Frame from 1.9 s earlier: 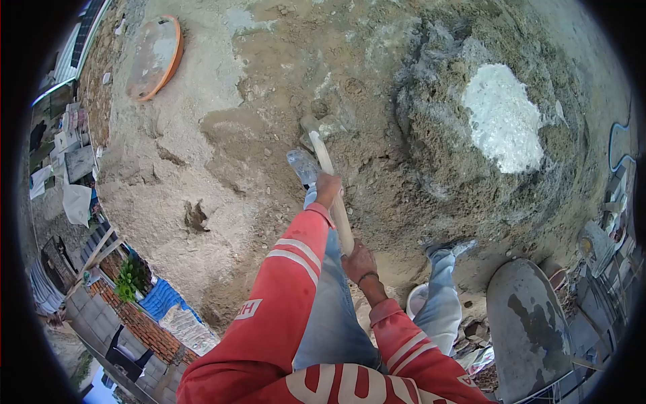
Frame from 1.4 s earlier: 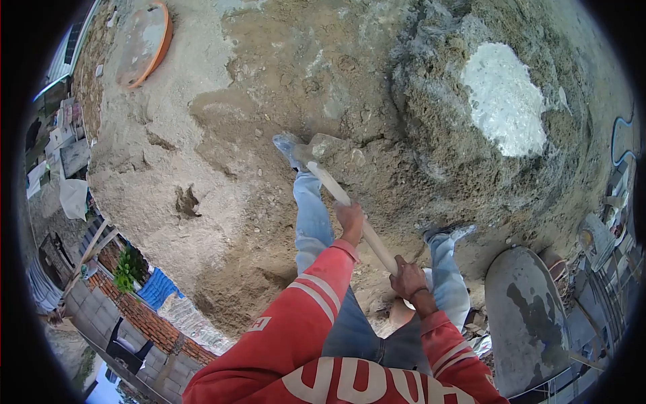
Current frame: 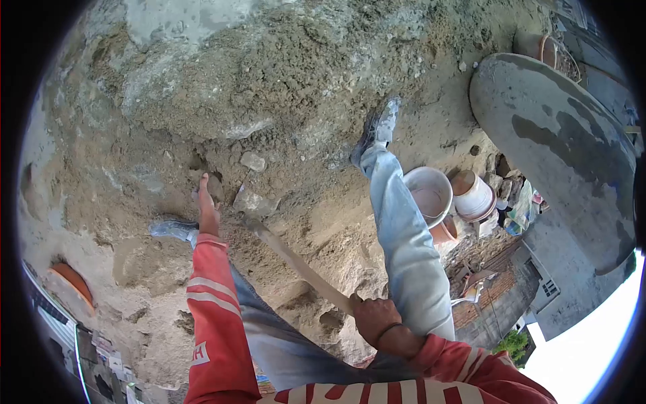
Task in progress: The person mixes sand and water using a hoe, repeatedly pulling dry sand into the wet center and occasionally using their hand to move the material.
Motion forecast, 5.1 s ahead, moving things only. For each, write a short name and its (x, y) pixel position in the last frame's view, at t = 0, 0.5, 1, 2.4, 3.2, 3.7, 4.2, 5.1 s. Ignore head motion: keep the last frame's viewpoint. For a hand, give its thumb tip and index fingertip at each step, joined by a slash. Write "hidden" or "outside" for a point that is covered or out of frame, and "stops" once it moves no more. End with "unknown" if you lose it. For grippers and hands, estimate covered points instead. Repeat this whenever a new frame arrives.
wooden-handled hoe: (288, 256) hidden hidden (409, 199) (237, 225) (264, 256) (146, 160) (147, 219)
brown stone: (214, 188) (456, 181) hidden hidden hidden hidden hidden hidden
left hand: (205, 173)/(202, 180) (463, 202)/(453, 158) (487, 228)/(485, 197) (335, 174)/(347, 184) (251, 209)/(252, 215) (266, 215)/(268, 220) (84, 152)/(95, 157) (157, 198)/(157, 203)
right hand: (360, 310)/(362, 302) (341, 314)/(340, 306) (344, 321)/(343, 316) (606, 192)/(604, 176) (330, 306)/(332, 285) (328, 346)/(339, 323) (438, 134)/(420, 101) (223, 281)/(218, 256)

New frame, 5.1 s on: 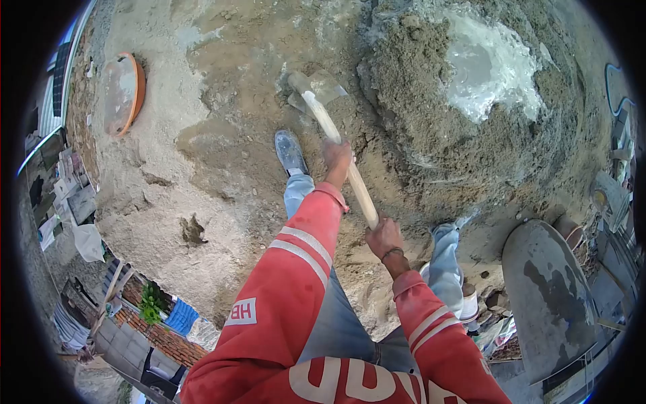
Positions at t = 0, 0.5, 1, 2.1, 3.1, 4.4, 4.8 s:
wooden-handled hoe: (335, 141) (374, 173) (421, 227) (576, 225) (563, 235) (608, 181) (599, 186)
left hand: (345, 138)/(338, 140) (383, 171)/(377, 173) (417, 193)/(415, 198) (548, 268)/(543, 264) (505, 251)/(499, 239) (606, 221)/(604, 220) (581, 240)/(582, 231)
right hand: (370, 226)/(377, 210) (404, 259)/(411, 247) (453, 310)/(462, 297) (565, 219)/(562, 223) (554, 227)/(554, 229) (597, 170)/(595, 173) (593, 198)/(592, 201)

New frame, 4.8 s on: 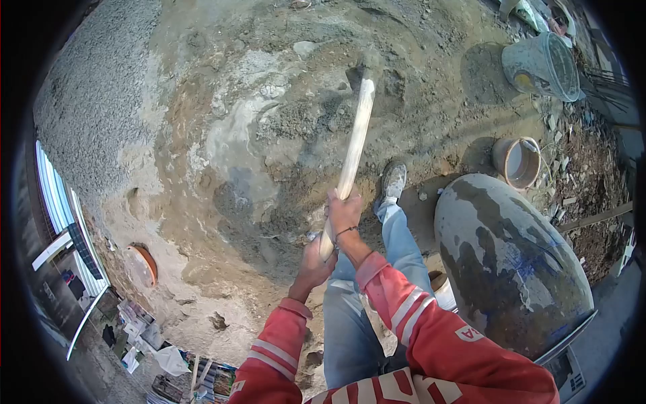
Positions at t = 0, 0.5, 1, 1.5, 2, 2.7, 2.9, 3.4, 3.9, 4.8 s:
wooden-handled hoe: (354, 151) (402, 165) (316, 205) (266, 175) (304, 29) (258, 49) (231, 58) (193, 104) (149, 66) (189, 59)
left hand: (336, 248)/(335, 237) (398, 202)/(396, 205) (305, 260)/(300, 246) (266, 273)/(255, 255) (332, 99)/(326, 95) (261, 63)/(269, 71) (249, 79)/(254, 87) (262, 199)/(248, 194) (199, 69)/(193, 74) (237, 58)/(232, 63)
right hand: (333, 187)/(336, 189) (396, 167)/(394, 173) (322, 190)/(323, 195) (245, 213)/(246, 216) (308, 55)/(314, 54) (267, 67)/(268, 67) (234, 65)/(237, 66) (196, 136)/(200, 132) (157, 75)/(162, 67) (203, 65)/(204, 57)

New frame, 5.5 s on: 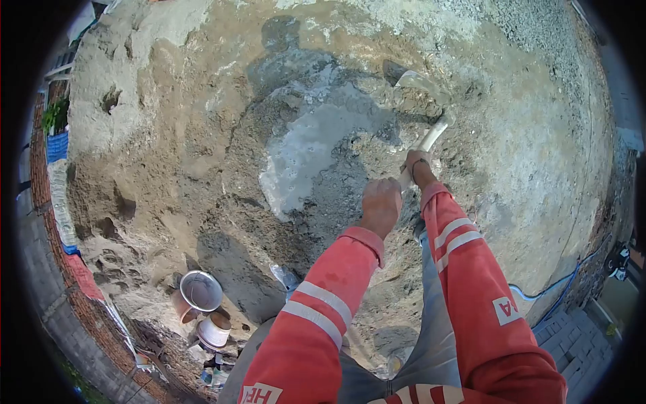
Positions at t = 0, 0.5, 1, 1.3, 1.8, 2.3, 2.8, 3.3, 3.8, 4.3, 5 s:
wooden-handled hoe: (424, 144) (383, 201) (361, 146) (354, 163) (325, 117) (325, 189) (370, 55) (389, 138) (383, 220) (443, 75) (417, 193)
left hand: (393, 189)/(391, 184) (308, 290)/(310, 275) (331, 219)/(330, 206) (322, 271)/(316, 247) (310, 167)/(309, 164) (297, 285)/(291, 267) (382, 114)/(377, 104) (367, 215)/(364, 207) (317, 313)/(315, 298) (462, 131)/(450, 123) (365, 261)/(365, 253)
right hand: (406, 155)/(408, 158) (350, 218)/(354, 221) (356, 146)/(356, 147) (334, 176)/(341, 174) (321, 126)/(324, 130) (300, 230)/(305, 228) (369, 76)/(378, 66) (371, 173)/(378, 163) (343, 252)/(349, 253) (438, 90)/(441, 78) (395, 207)/(396, 207)

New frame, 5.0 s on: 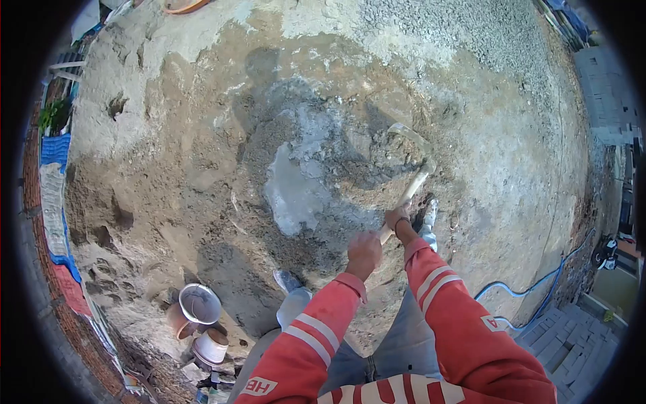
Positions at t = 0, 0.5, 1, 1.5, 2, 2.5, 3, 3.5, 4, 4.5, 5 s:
wooden-handled hoe: (410, 190) (391, 235) (451, 155) (427, 192) (336, 254) (462, 183) (431, 222) (424, 221) (370, 216) (460, 203) (421, 266)
left hand: (374, 244)/(373, 239) (319, 306)/(320, 291) (468, 199)/(464, 204) (431, 246)/(431, 249) (282, 321)/(284, 310) (449, 242)/(443, 233) (431, 274)/(420, 268) (396, 281)/(387, 269) (309, 300)/(307, 285) (457, 252)/(450, 247) (415, 316)/(407, 310)
right hand: (392, 205)/(392, 205) (361, 250)/(365, 251) (439, 151)/(443, 154) (421, 185)/(421, 190) (321, 254)/(325, 253) (455, 181)/(460, 181) (420, 226)/(424, 228) (423, 193)/(423, 199) (354, 222)/(356, 222) (451, 200)/(450, 207) (410, 267)/(410, 273)

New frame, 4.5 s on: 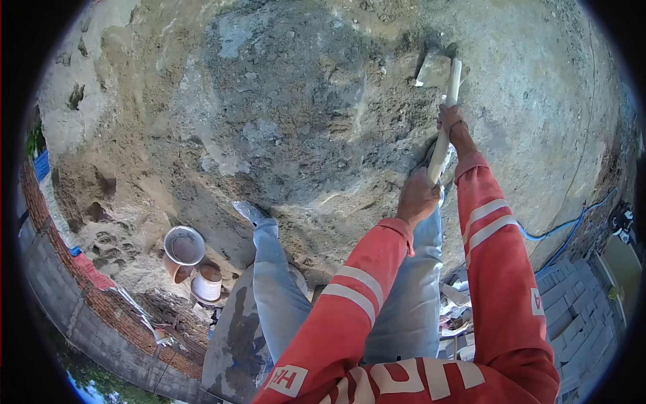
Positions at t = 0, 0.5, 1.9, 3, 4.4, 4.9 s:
wooden-handled hoe: (449, 106) (391, 195) (383, 24) (335, 229) (445, 196) (404, 218)
left hand: (438, 183)/(428, 173) (370, 271)/(361, 261) (399, 110)/(387, 100) (268, 300)/(272, 277) (390, 256)/(390, 243) (387, 288)/(379, 284)
right hand: (439, 102)/(439, 112) (381, 194)/(382, 202) (370, 31)/(385, 30) (376, 185)/(370, 192) (432, 199)/(433, 202) (395, 207)/(402, 209)

